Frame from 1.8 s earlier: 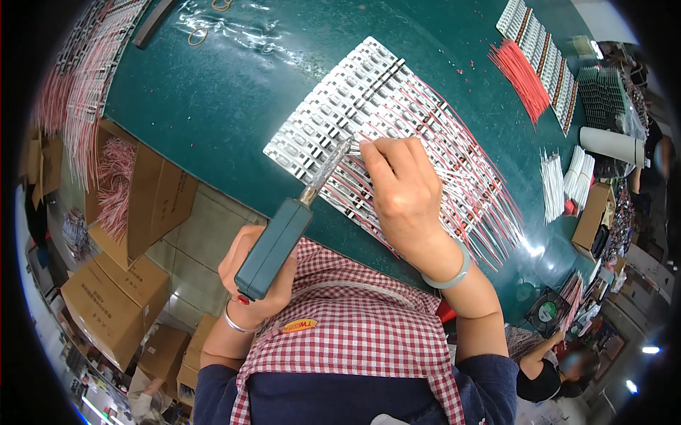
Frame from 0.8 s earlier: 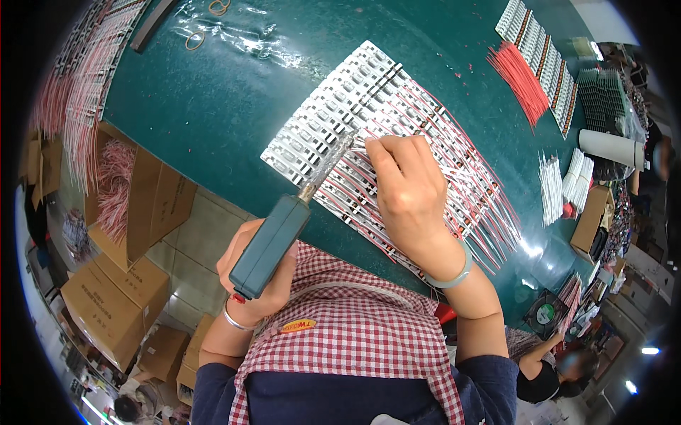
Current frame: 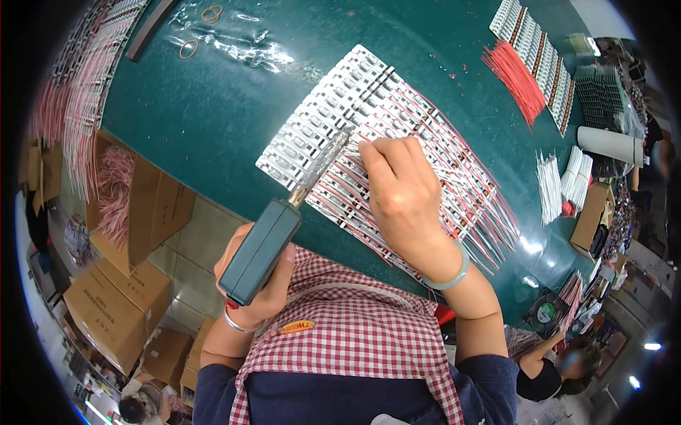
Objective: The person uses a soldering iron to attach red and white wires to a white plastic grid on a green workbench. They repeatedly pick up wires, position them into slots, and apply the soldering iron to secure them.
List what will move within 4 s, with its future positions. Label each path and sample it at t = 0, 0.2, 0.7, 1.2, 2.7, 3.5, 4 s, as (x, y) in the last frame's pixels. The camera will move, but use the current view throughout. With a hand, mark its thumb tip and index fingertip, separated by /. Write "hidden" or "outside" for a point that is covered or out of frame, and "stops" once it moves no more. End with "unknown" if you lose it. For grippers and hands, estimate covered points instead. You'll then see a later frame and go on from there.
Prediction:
dark green soldering gun: (269, 234) (273, 229) (286, 222) (272, 226) (282, 202) (292, 197) (288, 192)
small bunch of white wires: (409, 167) (415, 162) (411, 159) (412, 159) (425, 145) (423, 144) (432, 139)
left hand: (286, 250)/(278, 233) (287, 245)/(280, 228) (293, 239)/(290, 229) (287, 245)/(278, 225) (294, 228)/(287, 207) (297, 223)/(294, 210) (298, 220)/(293, 200)
right hand: (373, 169)/(369, 146) (381, 164)/(379, 137) (377, 161)/(375, 136) (378, 162)/(375, 136) (392, 142)/(392, 122) (390, 141)/(391, 122) (398, 136)/(400, 117)

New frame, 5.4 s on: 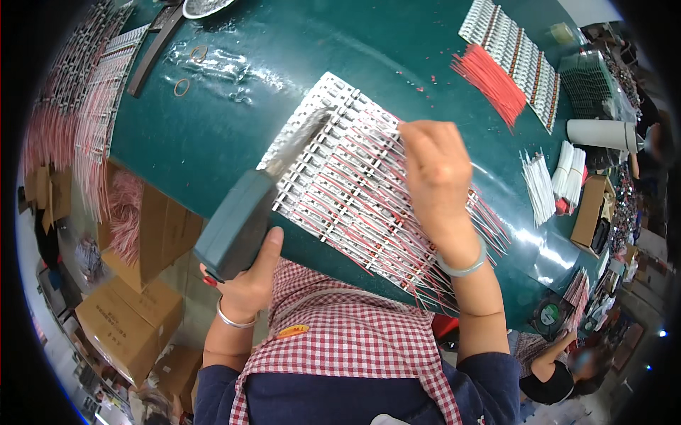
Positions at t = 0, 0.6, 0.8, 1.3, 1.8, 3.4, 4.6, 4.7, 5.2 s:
dark green soldering gun: (247, 210) (205, 212) (209, 192) (216, 190) (163, 326) (164, 228) (193, 199) (207, 180) (196, 160)
white grid panel with red and white wires: (351, 183) (351, 183) (352, 176) (369, 172) (149, 80) (119, 86) stops
white grid panel: (516, 57) (516, 57) (516, 57) (516, 57) (516, 57) (505, 57) (373, 151) (356, 149) (344, 143)
small bunch of white wires: (436, 149) (534, 174) hidden hidden hidden hidden hidden hidden hidden
left hand: (272, 232)/(257, 209) (239, 228)/(219, 205) (248, 210)/(238, 196) (248, 206)/(239, 193) (172, 311)/(161, 307) (193, 218)/(184, 208) (224, 201)/(216, 183) (238, 185)/(229, 166) (227, 166)/(217, 149)
right hand: (408, 143)/(406, 128) (531, 157)/(536, 148) (450, 151)/(459, 134) (416, 158)/(420, 136) (166, 38)/(167, 30) (544, 86)/(543, 82) (435, 182)/(441, 165) (421, 185)/(420, 174) (499, 79)/(501, 75)

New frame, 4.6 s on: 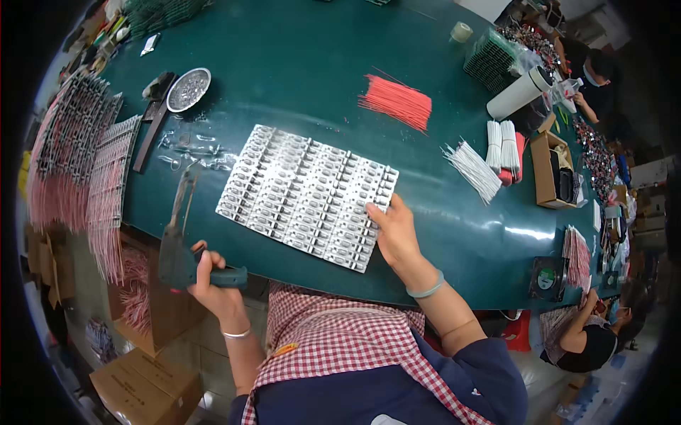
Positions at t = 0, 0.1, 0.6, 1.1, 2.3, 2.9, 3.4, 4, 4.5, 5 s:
dark green soldering gun: (178, 255) (187, 241) (178, 229) (177, 233) (261, 230) (322, 232) (326, 234) (315, 243) stops
white grid panel: (306, 194) (293, 196) (285, 195) stops
small bunch of red wires: hidden hidden hidden (395, 100) (409, 190) (403, 200) (403, 200) (403, 199) (401, 206) (401, 207)
left hand: (201, 255)/(194, 243) (211, 242)/(203, 230) (202, 231)/(193, 220) (200, 234)/(190, 224) (294, 256)/(273, 226) (332, 254)/(325, 242) (335, 252)/(329, 242) (328, 263)/(320, 251) stops
right hand: (368, 204)/(371, 190) (356, 211)/(355, 204) (398, 100)/(399, 95) (383, 95)/(382, 92) (391, 191)/(387, 184) (386, 204)/(381, 188) (384, 203)/(380, 189) (384, 203)/(381, 187) (383, 209)/(380, 194) (382, 206)/(378, 194)

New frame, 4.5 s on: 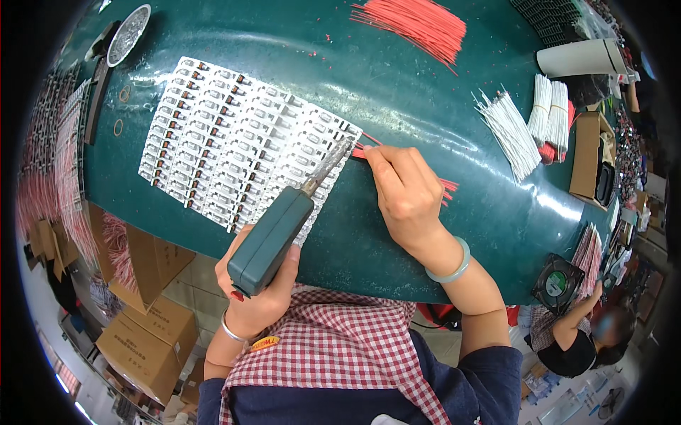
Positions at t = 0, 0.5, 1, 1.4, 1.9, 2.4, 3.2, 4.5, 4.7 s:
dark green soldering gun: (281, 224) (282, 224) (281, 226) (267, 233) (279, 232) (263, 244) (278, 244) (275, 253) (276, 253)
small bunch of red wires: (405, 171) (405, 171) (405, 171) (404, 169) (399, 176) (399, 177) (396, 184) (390, 192) (391, 192)
left hand: (292, 250)/(284, 236) (293, 248)/(286, 239) (291, 251)/(285, 238) (286, 258)/(274, 240) (289, 256)/(283, 246) (281, 264)/(269, 246) (285, 267)/(279, 255) (283, 275)/(276, 261) (282, 275)/(276, 263)
right hand: (379, 170)/(376, 151) (378, 164)/(372, 150) (378, 165)/(372, 150) (376, 170)/(373, 149) (373, 172)/(366, 158) (373, 171)/(367, 157) (365, 185)/(363, 166) (362, 194)/(357, 176) (363, 189)/(355, 175)

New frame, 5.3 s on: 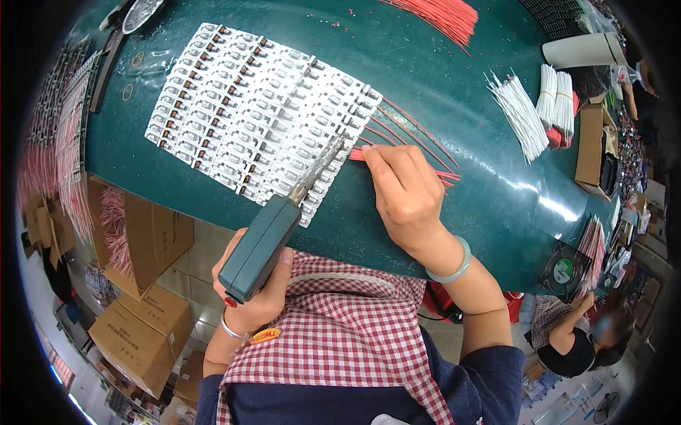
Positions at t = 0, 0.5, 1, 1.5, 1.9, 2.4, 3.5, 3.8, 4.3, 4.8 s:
dark green soldering gun: (269, 232) (282, 230) (266, 242) (274, 243) (275, 242) (267, 248) (262, 256) (263, 257) (272, 254) (258, 264)
small bunch of red wires: (404, 166) (401, 168) (402, 166) (396, 177) (397, 177) (392, 184) (392, 184) (387, 192) (386, 193) (386, 199)
left hand: (284, 254)/(275, 237) (288, 256)/(283, 242) (282, 262)/(273, 245) (284, 263)/(277, 248) (285, 264)/(277, 253) (280, 269)/(270, 253) (276, 275)/(267, 261) (275, 275)/(268, 263) (279, 275)/(272, 266) (273, 280)/(264, 267)
right hand: (374, 171)/(373, 150) (371, 172)/(368, 152) (372, 172)/(369, 153) (366, 179)/(363, 161) (366, 178)/(363, 162) (363, 188)/(360, 169) (360, 188)/(357, 170) (357, 197)/(353, 180) (355, 196)/(352, 179) (355, 202)/(351, 184)

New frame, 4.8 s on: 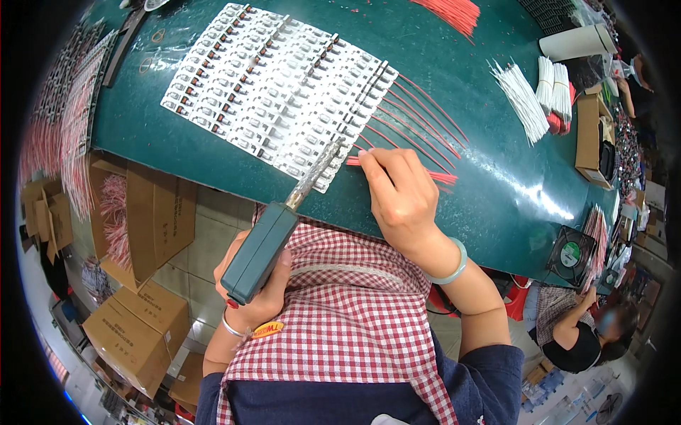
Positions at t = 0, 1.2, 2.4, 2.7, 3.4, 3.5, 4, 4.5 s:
dark green soldering gun: (268, 238) (275, 239) (271, 244) (268, 246) (276, 244) (271, 247) (260, 254) (264, 259)
small bunch of red wires: (401, 169) (393, 179) (393, 179) (395, 179) (388, 183) (388, 184) (392, 187) (381, 193)
left hand: (283, 256)/(274, 241) (285, 260)/(279, 246) (284, 261)/(276, 246) (281, 264)/(273, 250) (284, 265)/(276, 255) (282, 268)/(273, 257) (276, 273)/(266, 255) (278, 276)/(269, 263)
right hand: (370, 174)/(368, 153) (367, 179)/(362, 160) (368, 174)/(360, 160) (366, 181)/(364, 163) (361, 176)/(356, 165) (361, 176)/(355, 165) (362, 188)/(359, 171) (353, 194)/(351, 180)

